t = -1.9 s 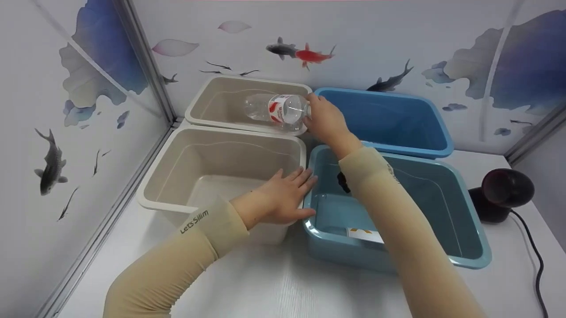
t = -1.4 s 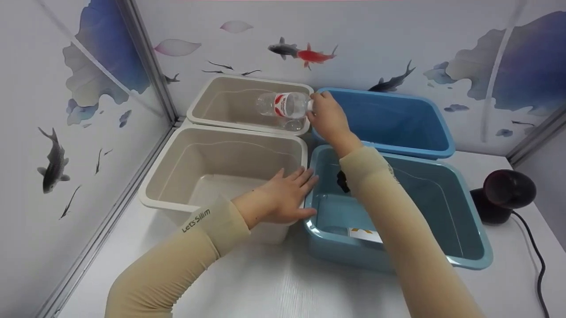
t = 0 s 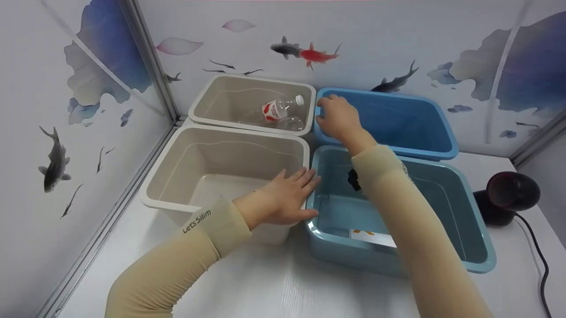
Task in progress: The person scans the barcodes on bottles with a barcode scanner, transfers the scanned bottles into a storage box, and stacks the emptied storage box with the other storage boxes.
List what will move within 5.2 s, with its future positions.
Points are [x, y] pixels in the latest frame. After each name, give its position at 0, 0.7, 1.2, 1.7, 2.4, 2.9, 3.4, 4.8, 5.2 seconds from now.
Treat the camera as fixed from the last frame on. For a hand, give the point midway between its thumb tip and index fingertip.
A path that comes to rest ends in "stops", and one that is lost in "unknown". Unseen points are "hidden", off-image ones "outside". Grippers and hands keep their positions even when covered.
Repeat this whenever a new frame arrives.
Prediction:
clear bottle with white and orange label: [362, 237] [362, 237] [362, 237] [362, 237] [362, 237] [362, 237] [362, 237] [361, 237] [358, 225]
right hand: [321, 114] [334, 118] [346, 124] [345, 140] [351, 164] [355, 185] [347, 211] [373, 245] [371, 223]

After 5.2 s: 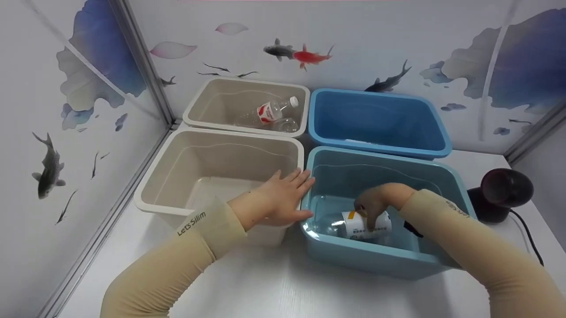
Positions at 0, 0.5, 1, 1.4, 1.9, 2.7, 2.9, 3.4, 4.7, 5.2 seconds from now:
clear bottle with white and orange label: [354, 224] [352, 208] [352, 204] [353, 205] [352, 206] [359, 204] [359, 203] [363, 192] [425, 134] [455, 131]
right hand: [367, 223] [361, 211] [361, 207] [359, 204] [360, 208] [369, 205] [367, 200] [375, 195] [437, 143] [463, 141]

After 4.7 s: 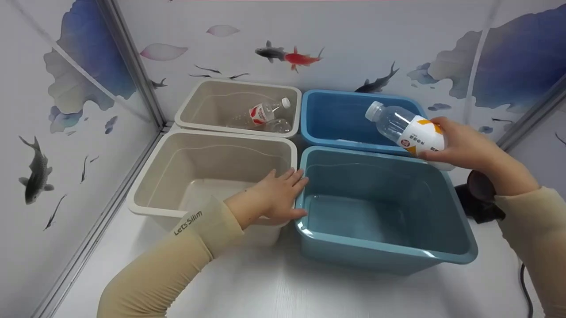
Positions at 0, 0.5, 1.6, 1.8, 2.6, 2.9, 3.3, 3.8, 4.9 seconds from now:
clear bottle with white and orange label: [414, 133] [441, 130] [470, 154] [469, 157] [461, 165] [458, 166] [454, 166] [460, 164] [485, 149]
right hand: [425, 141] [450, 139] [479, 166] [478, 168] [471, 173] [466, 175] [460, 175] [470, 170] [497, 156]

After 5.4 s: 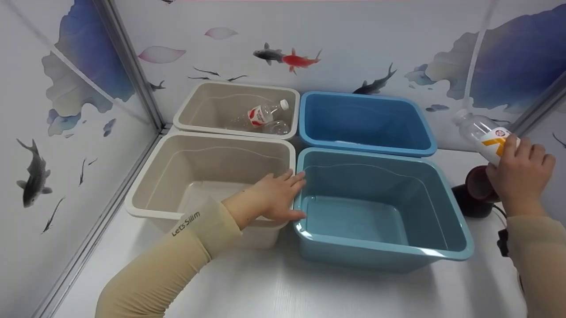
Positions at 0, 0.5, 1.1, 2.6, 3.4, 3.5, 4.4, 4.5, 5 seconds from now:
clear bottle with white and orange label: [492, 142] [495, 135] [493, 129] [475, 113] [435, 104] [430, 103] [398, 104] [394, 107] [376, 116]
right hand: [508, 150] [515, 143] [513, 139] [494, 122] [456, 112] [452, 111] [416, 110] [412, 112] [394, 122]

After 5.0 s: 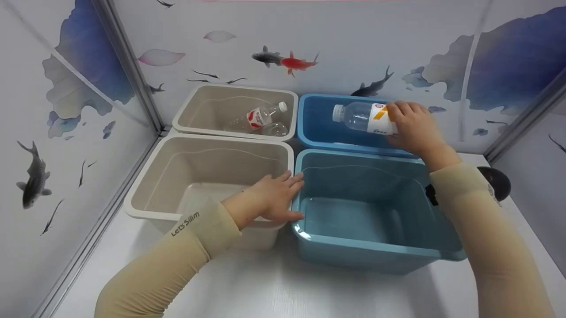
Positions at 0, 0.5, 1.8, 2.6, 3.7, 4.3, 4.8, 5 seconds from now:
clear bottle with white and orange label: [373, 117] [363, 129] [345, 135] [350, 142] stops
right hand: [391, 123] [378, 132] [355, 134] [373, 133] [415, 140] [440, 152] [451, 163] [451, 169]

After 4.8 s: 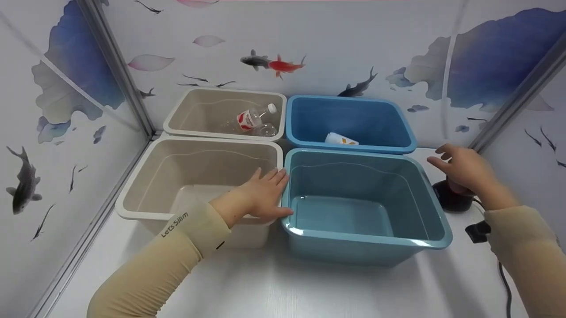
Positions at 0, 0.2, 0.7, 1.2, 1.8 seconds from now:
right hand: [432, 158] [433, 164] [421, 184] [423, 183] [428, 184]

